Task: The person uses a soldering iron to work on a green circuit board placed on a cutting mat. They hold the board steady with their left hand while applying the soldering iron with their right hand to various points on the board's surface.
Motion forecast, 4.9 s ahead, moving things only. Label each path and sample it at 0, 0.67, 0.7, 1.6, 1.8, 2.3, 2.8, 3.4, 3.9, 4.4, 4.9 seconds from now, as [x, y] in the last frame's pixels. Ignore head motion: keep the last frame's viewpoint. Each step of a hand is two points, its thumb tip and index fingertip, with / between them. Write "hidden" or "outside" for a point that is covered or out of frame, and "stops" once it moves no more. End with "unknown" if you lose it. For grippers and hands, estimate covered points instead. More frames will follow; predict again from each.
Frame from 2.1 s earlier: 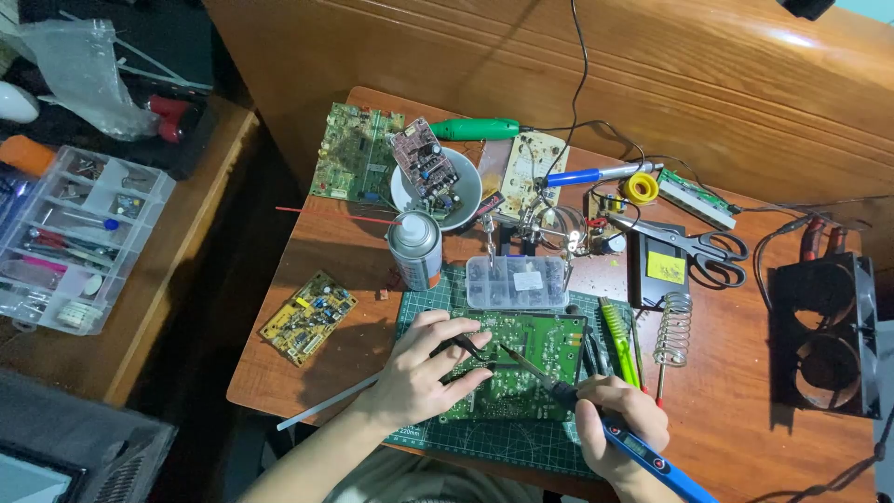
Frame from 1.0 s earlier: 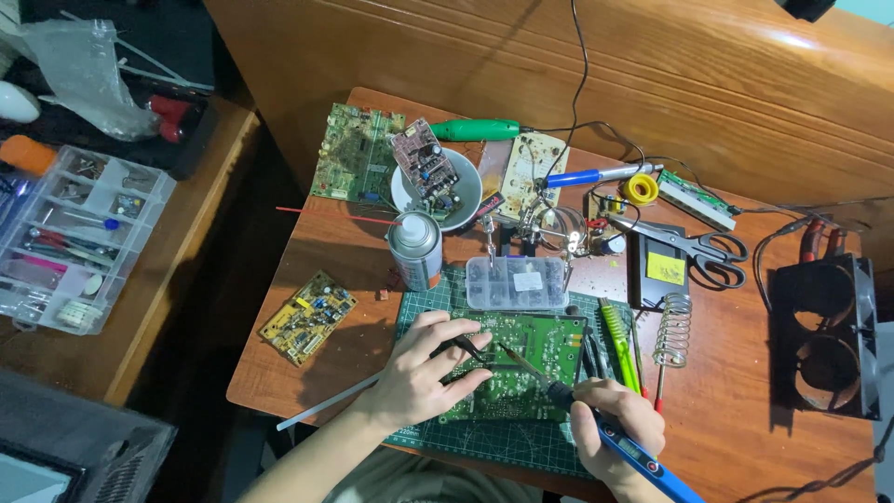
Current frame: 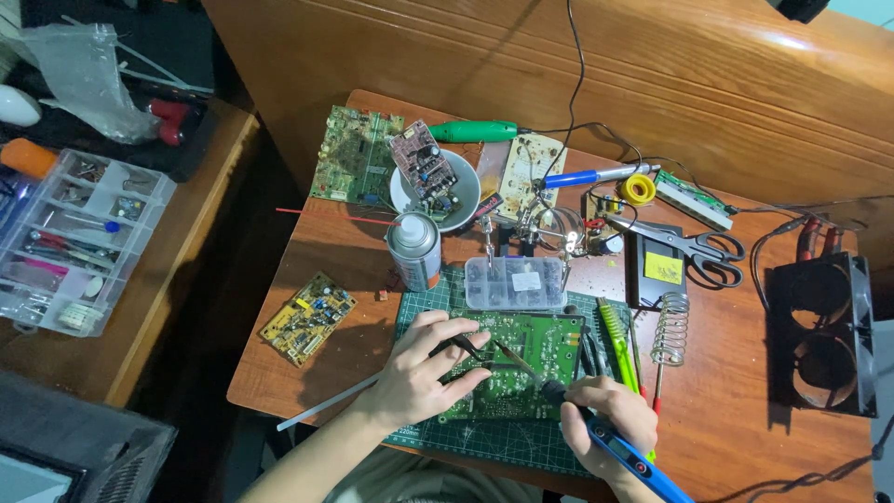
blue soldering iron with black grip: [596, 425] [597, 424] [597, 424] [611, 417] [609, 415] [620, 394] [609, 409] [605, 412] [611, 415] [612, 416] [604, 419]
right hand: [565, 402]/[568, 404] [571, 403]/[571, 402] [573, 403]/[574, 402] [588, 391]/[588, 393] [586, 390]/[584, 389] [582, 385]/[594, 378] [577, 385]/[592, 395] [576, 388]/[588, 396] [580, 388]/[591, 398] [584, 394]/[593, 396] [569, 396]/[582, 400]

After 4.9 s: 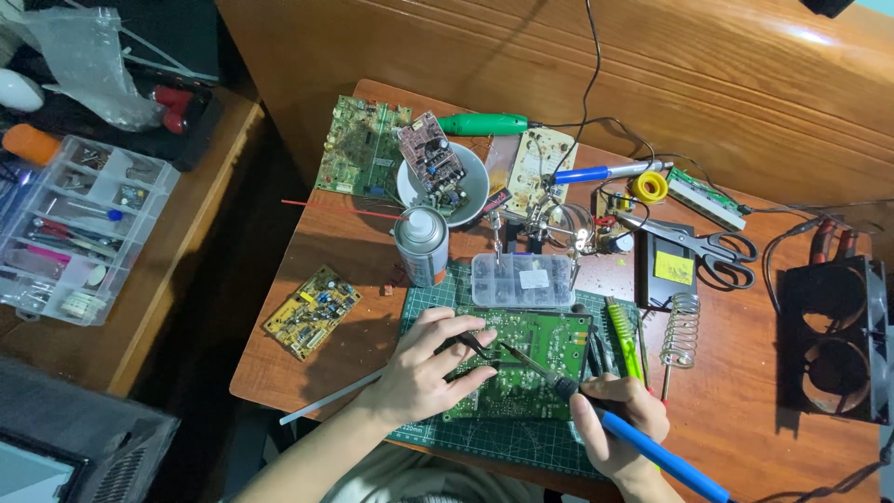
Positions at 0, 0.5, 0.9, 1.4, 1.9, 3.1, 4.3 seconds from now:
blue soldering iron with black grip: [612, 421] [615, 418] [614, 418] [616, 419] [617, 422] [612, 434] [625, 436]

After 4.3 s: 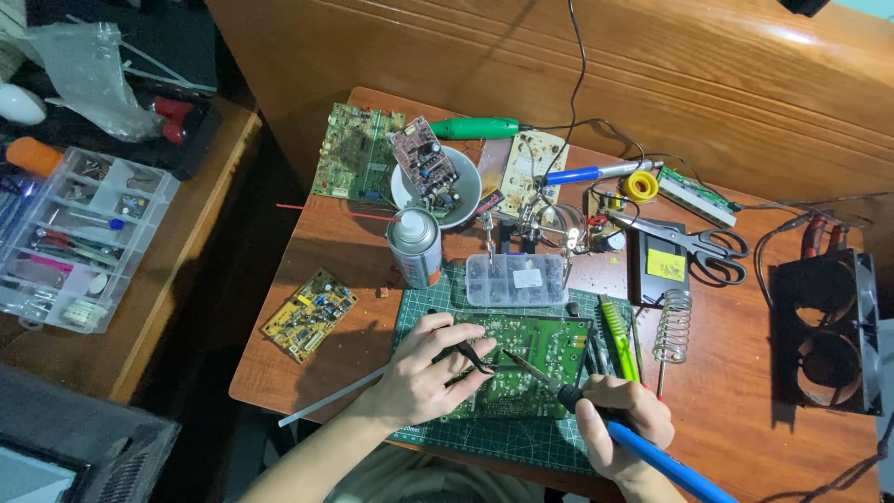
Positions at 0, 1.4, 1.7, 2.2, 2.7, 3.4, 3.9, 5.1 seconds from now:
blue soldering iron with black grip: [616, 430] [595, 431] [592, 430] [597, 428] [593, 430] [589, 429] [587, 430] [602, 427]
right hand: [582, 399]/[587, 407] [564, 403]/[574, 418] [561, 403]/[570, 418] [569, 404]/[579, 414] [564, 403]/[574, 418] [559, 405]/[567, 414] [559, 409]/[568, 421] [569, 403]/[577, 408]

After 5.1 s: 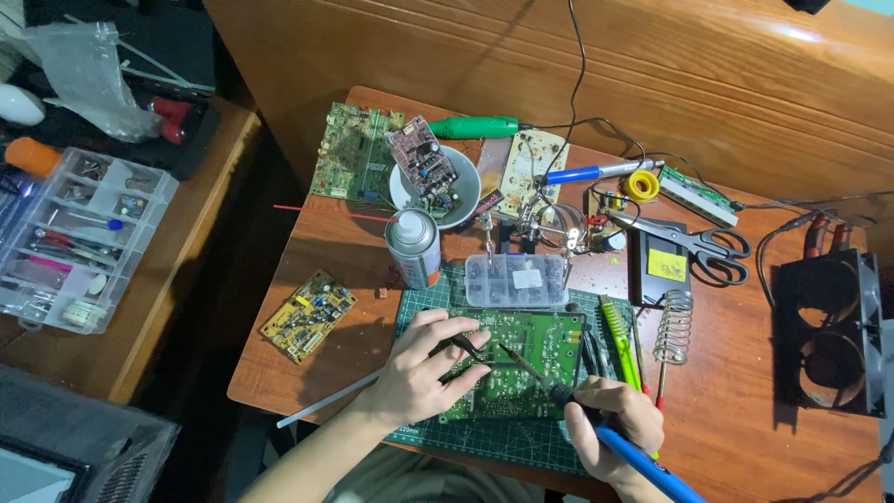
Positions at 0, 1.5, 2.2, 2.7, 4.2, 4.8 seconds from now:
blue soldering iron with black grip: [602, 429] [585, 430] [585, 429] [647, 433] [687, 474] [675, 473]
black curved tweezers: [457, 341] [455, 333] [456, 332] [451, 323] [439, 315] [434, 316]
left hand: [491, 368]/[486, 336] [475, 348]/[482, 332] [467, 342]/[479, 333] [464, 335]/[475, 315] [455, 329]/[463, 306] [492, 377]/[463, 298]
right hand: [568, 405]/[577, 410] [543, 405]/[555, 404] [556, 405]/[564, 411] [613, 399]/[626, 413] [666, 440]/[663, 445] [661, 442]/[659, 444]

